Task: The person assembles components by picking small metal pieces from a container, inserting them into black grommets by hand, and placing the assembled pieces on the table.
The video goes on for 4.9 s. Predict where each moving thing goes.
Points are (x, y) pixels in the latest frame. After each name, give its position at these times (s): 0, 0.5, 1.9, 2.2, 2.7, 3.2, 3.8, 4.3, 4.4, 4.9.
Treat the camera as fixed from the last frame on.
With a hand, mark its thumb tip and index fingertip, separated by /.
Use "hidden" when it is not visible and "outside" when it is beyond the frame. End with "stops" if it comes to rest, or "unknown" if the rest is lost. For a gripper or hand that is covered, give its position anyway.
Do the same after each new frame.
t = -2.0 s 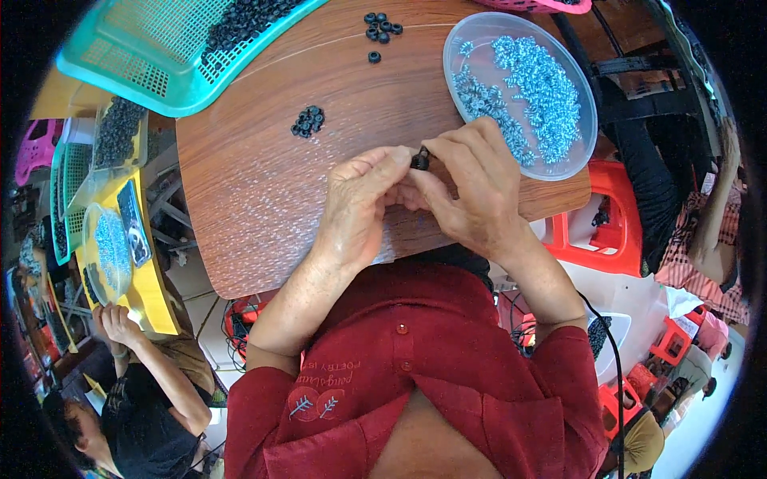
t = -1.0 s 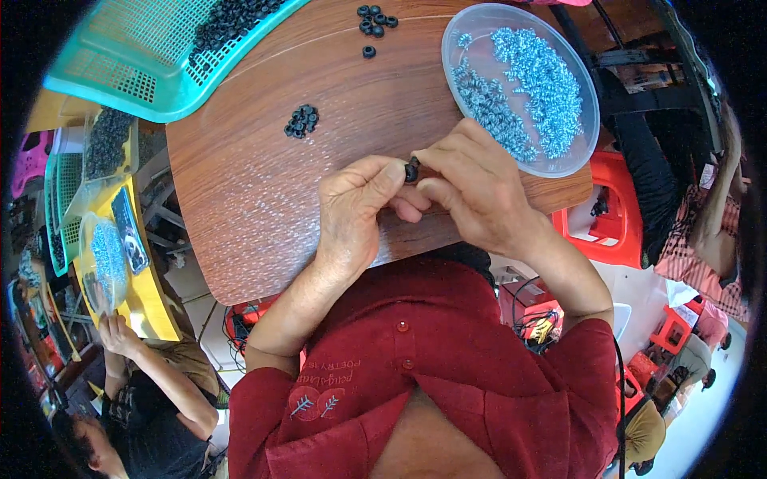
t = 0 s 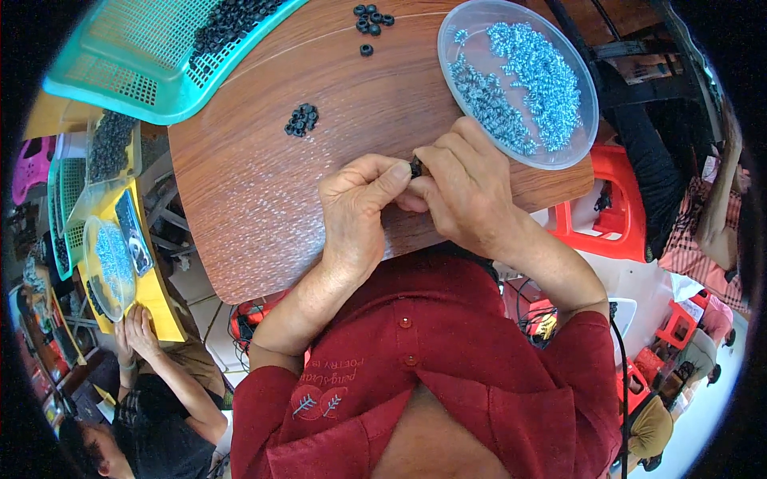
black round grommet: (367, 49) (367, 49) (367, 49) (373, 31) (423, 121) (429, 162) (431, 167) stops
left hand: (402, 166)/(411, 176) (393, 159)/(402, 171) (348, 60)/(342, 44) (368, 62)/(361, 48) (408, 120)/(416, 109) (419, 161)/(423, 145) (426, 167)/(429, 158) stops
right hand: (416, 189)/(434, 176) (407, 187)/(430, 176) outside (545, 10)/outside (445, 133)/(445, 111) (438, 169)/(434, 148) (519, 96)/(520, 85) (516, 77)/(509, 70) (512, 81)/(505, 72) (498, 84)/(498, 77)

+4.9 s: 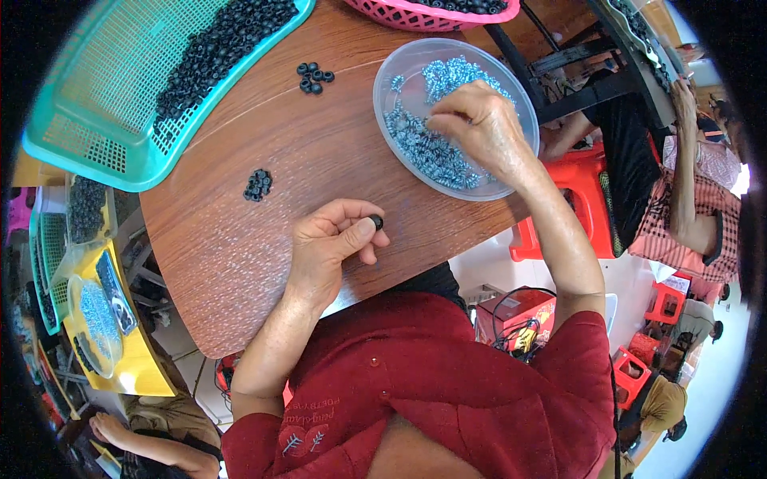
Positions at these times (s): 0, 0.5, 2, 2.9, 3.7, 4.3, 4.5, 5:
black round grommet: (375, 222) hidden (366, 216) (345, 232) (326, 245) (320, 249) (319, 250) (317, 233)
right hand: (439, 127)/(439, 120) (452, 109)/(443, 97) (387, 226)/(389, 215) (355, 230)/(365, 232) (305, 142)/(295, 135) (283, 169)/(271, 171) (284, 169)/(277, 166) (336, 217)/(327, 199)

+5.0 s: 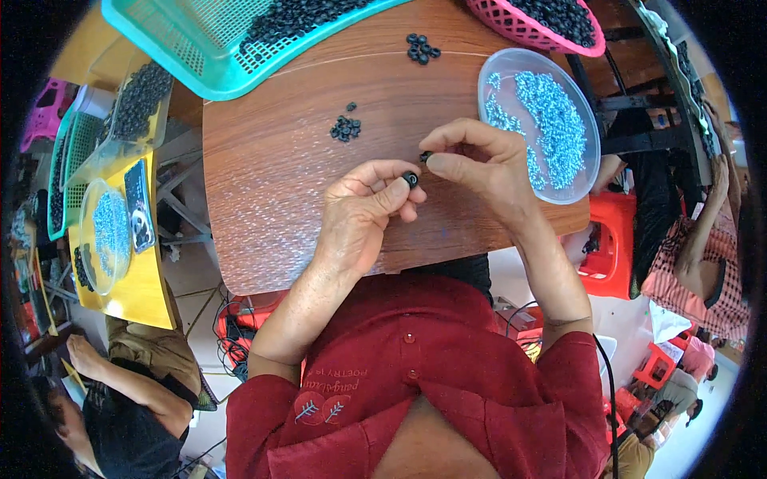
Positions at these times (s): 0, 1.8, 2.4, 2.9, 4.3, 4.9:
black round grommet: (409, 180) (468, 193) (466, 185) (458, 188) (451, 180) (450, 177)
left hand: (403, 185)/(413, 174) (459, 192)/(462, 182) (455, 180)/(459, 177) (449, 183)/(456, 193) (444, 183)/(449, 181) (441, 180)/(443, 172)
right hand: (434, 168)/(428, 151) (475, 198)/(473, 182) (455, 204)/(470, 169) (457, 203)/(470, 181) (461, 183)/(456, 175) (459, 179)/(459, 171)

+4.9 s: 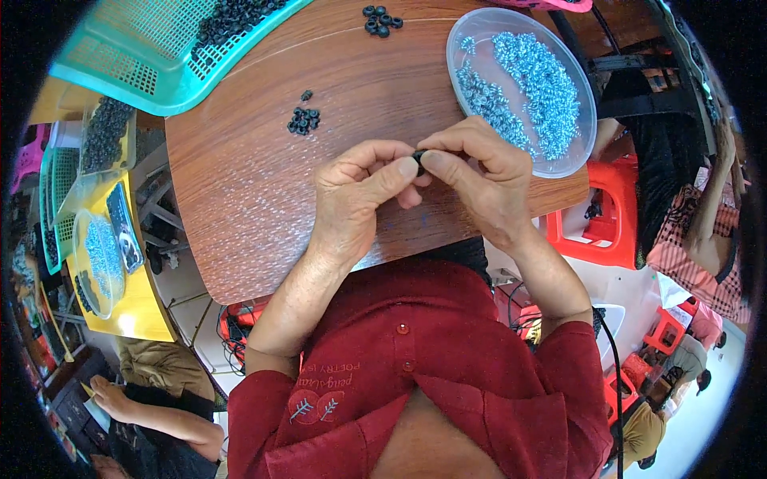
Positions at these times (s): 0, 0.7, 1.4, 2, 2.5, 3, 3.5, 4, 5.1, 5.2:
black round grommet: (419, 162) (411, 163) (410, 166) (410, 163) (421, 168) (425, 178) (441, 210) (442, 207) stops
left hand: (409, 167)/(412, 156) (410, 173)/(409, 156) (412, 178)/(412, 161) (409, 172)/(411, 160) (413, 170)/(416, 167) (415, 170)/(422, 171) (434, 203)/(434, 201) (425, 200)/(429, 197) (432, 207)/(445, 209) (427, 206)/(439, 207)
right hand: (430, 163)/(429, 154) (434, 166)/(436, 159) (435, 166)/(434, 159) (436, 171)/(432, 164) (440, 179)/(439, 176) (443, 187)/(450, 181) (457, 212)/(461, 203) (443, 231)/(452, 204) (443, 240)/(459, 228) (442, 235)/(456, 224)

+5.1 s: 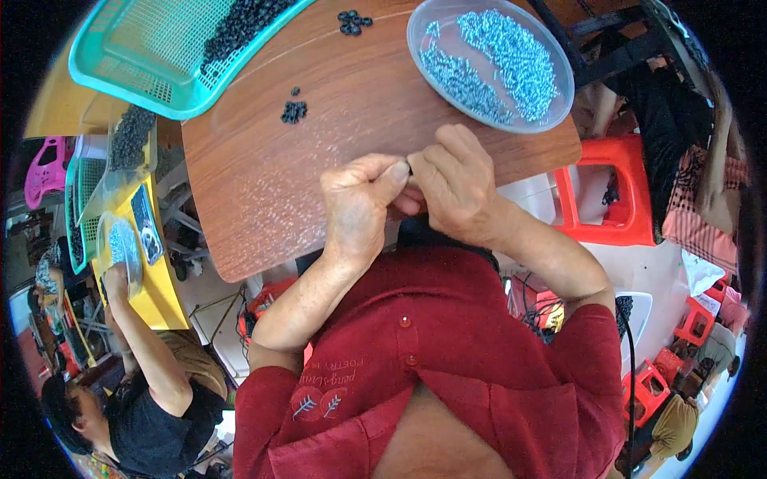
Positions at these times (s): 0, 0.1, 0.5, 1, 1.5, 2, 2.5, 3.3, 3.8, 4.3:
black round grommet: (407, 168) (406, 167) (454, 52) hidden hidden hidden hidden hidden hidden hidden
black round grommet: hidden hidden hidden hidden (337, 45) (357, 76) (364, 111) (359, 123) (370, 121) (371, 127)
left hand: (402, 168)/(415, 170) (398, 169)/(411, 170) (359, 124)/(366, 120) (326, 43)/(331, 27) (330, 52)/(329, 40) (354, 79)/(356, 77) (364, 119)/(358, 106) (345, 122)/(360, 118) (357, 122)/(372, 120) (361, 128)/(375, 123)
right hand: (415, 198)/(426, 182) (415, 194)/(423, 179) (455, 66)/(461, 44) outside (446, 14)/outside (379, 76)/(367, 57) (378, 123)/(373, 107) (371, 151)/(355, 135) (447, 34)/(449, 31) (455, 43)/(455, 42)

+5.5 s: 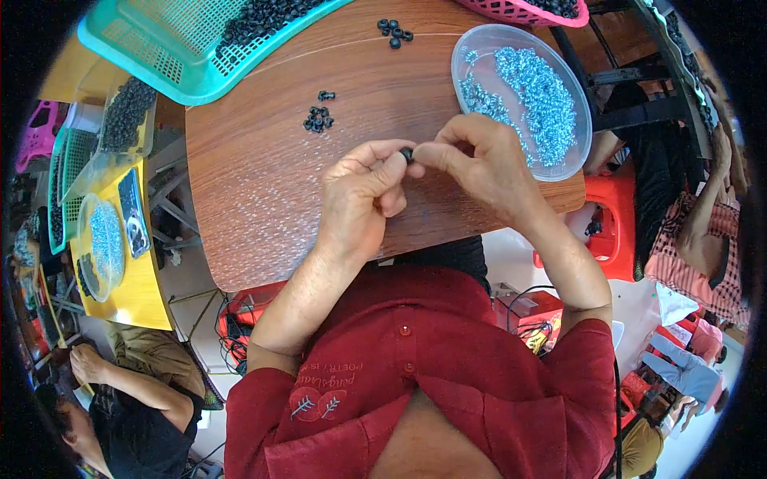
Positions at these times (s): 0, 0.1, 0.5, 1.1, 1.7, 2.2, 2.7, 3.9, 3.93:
black round grommet: (406, 154) (396, 144) (383, 134) (396, 148) (401, 156) (411, 162) (419, 161) (449, 138) (466, 117)
small black plastic plunger: hidden hidden (379, 167) (416, 149) (409, 158) hidden hidden hidden hidden
left hand: (395, 156)/(408, 151) (382, 146)/(399, 145) (364, 137)/(383, 132) (387, 154)/(395, 138) (398, 162)/(400, 144) (408, 166)/(411, 152) (409, 156)/(411, 151) (399, 159)/(412, 167) (391, 155)/(404, 160)
right hand: (432, 158)/(436, 160) (433, 152)/(438, 153) (394, 176)/(392, 166) (429, 160)/(428, 152) (426, 162)/(422, 156) (429, 162)/(420, 153) (420, 182)/(424, 151) (452, 146)/(460, 123) (464, 127)/(472, 104)

